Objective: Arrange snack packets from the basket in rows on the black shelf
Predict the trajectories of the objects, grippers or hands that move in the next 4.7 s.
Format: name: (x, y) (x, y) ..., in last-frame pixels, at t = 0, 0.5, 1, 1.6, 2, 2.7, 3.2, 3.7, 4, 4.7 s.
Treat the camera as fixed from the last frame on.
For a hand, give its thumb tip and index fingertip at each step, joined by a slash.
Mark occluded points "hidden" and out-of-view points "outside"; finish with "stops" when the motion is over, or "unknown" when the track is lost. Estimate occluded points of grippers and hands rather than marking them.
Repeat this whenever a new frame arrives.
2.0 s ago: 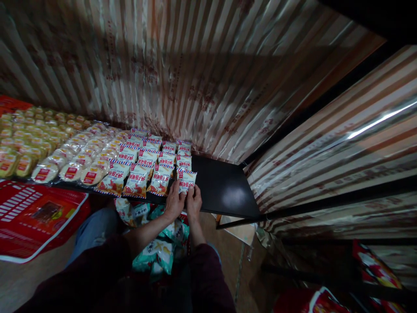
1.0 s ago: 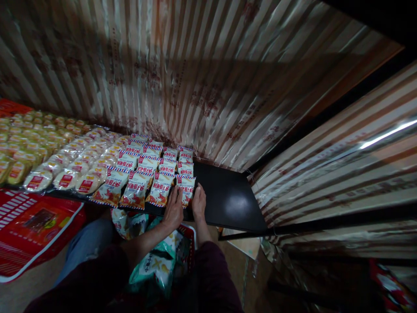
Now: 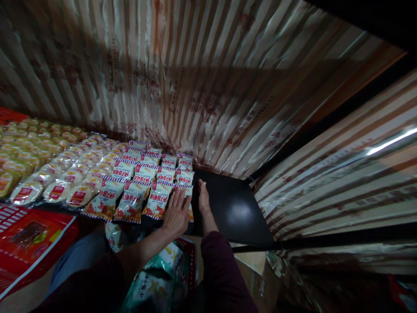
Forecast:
left hand: (187, 212)/(192, 197) (190, 208)/(192, 195) (187, 209)/(190, 194) (178, 208)/(182, 193) (178, 206)/(180, 194) (178, 206)/(180, 193) (184, 215)/(186, 200) (184, 215)/(188, 200) (185, 215)/(188, 200) (183, 228)/(187, 211)
right hand: (205, 183)/(199, 180) (201, 170)/(193, 169) (201, 171)/(198, 168) (172, 169)/(168, 175) (175, 166)/(170, 169) (176, 161)/(175, 159) unknown

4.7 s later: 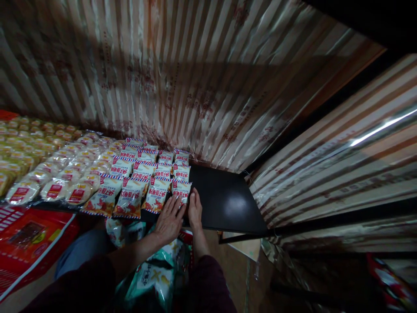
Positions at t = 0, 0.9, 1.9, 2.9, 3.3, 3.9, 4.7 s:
white and orange snack packet with striped edges: (115, 231) (115, 231) (119, 232) (136, 244) (131, 248) (141, 254) (157, 249)
left hand: (184, 220)/(186, 204) (137, 250)/(146, 233) (112, 252)/(118, 230) (124, 252)/(122, 232) (122, 248)/(122, 236) (137, 249)/(138, 245) (150, 240)/(150, 245)
right hand: (194, 194)/(194, 188) (145, 233)/(142, 225) (119, 242)/(119, 228) (139, 251)/(140, 240) (135, 253)/(135, 248) (148, 256)/(145, 248) (164, 252)/(161, 247)

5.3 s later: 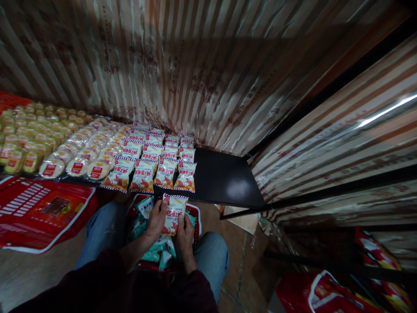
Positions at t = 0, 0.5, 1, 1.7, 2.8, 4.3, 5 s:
white and orange snack packet with striped edges: (173, 214) (180, 208) (185, 196) (189, 187) (191, 182) (189, 183) (168, 190)
left hand: (166, 201)/(167, 207) (179, 207)/(177, 202) (184, 197)/(181, 187) (186, 189)/(181, 180) (188, 183)/(181, 171) (185, 190)/(181, 177) (163, 194)/(158, 181)
right hand: (181, 215)/(176, 214) (188, 210)/(183, 210) (204, 196)/(198, 190) (194, 180)/(196, 175) (195, 173)/(196, 171) (197, 174)/(199, 168) (185, 177)/(188, 167)

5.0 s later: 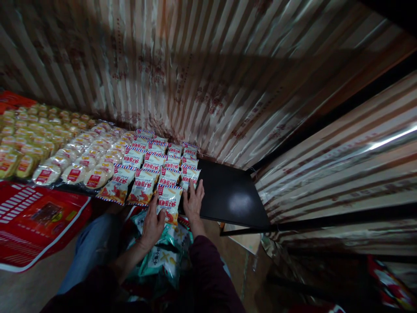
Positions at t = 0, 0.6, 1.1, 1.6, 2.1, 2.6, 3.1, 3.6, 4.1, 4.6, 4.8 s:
white and orange snack packet with striped edges: (168, 204) (173, 206) (168, 201) (169, 199) (180, 197) (188, 192) stops
left hand: (162, 209)/(158, 194) (167, 211)/(164, 196) (163, 208)/(160, 192) (165, 204)/(161, 189) (175, 206)/(172, 190) (182, 205)/(183, 189) (188, 204)/(189, 189) (191, 204)/(194, 191) stops
right hand: (186, 190)/(190, 180) (188, 193)/(193, 181) (176, 203)/(181, 189) (173, 199)/(177, 187) (185, 200)/(190, 188) (193, 194)/(198, 183) (194, 190)/(204, 181) (209, 183)/(206, 176) (207, 169)/(198, 166) stops

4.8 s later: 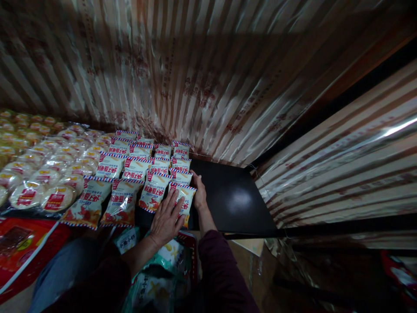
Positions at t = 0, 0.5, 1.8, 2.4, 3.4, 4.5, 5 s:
left hand: (182, 214)/(184, 197) (183, 215)/(184, 197) (178, 216)/(184, 200) (165, 229)/(169, 211) (117, 267)/(126, 250) (128, 221)/(128, 203) (128, 213)/(125, 195)
right hand: (201, 176)/(190, 170) (204, 190)/(200, 181) (187, 206)/(195, 194) (179, 225)/(184, 207) (165, 268)/(163, 257) (146, 200)/(144, 183) (143, 199)/(143, 189)

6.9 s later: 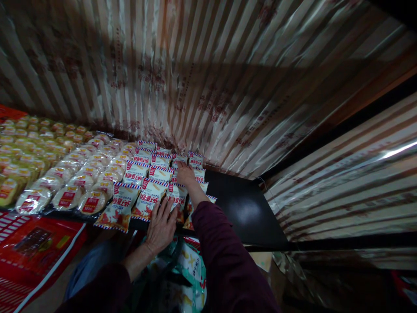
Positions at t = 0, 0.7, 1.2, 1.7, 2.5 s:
left hand: (175, 220)/(179, 207) (178, 226)/(181, 211) (191, 245)/(197, 228) (190, 245)/(197, 228) (152, 267)/(158, 253)
right hand: (179, 172)/(177, 162) (220, 192)/(224, 181) (207, 213)/(211, 202) (205, 216)/(210, 205) (196, 273)/(203, 250)

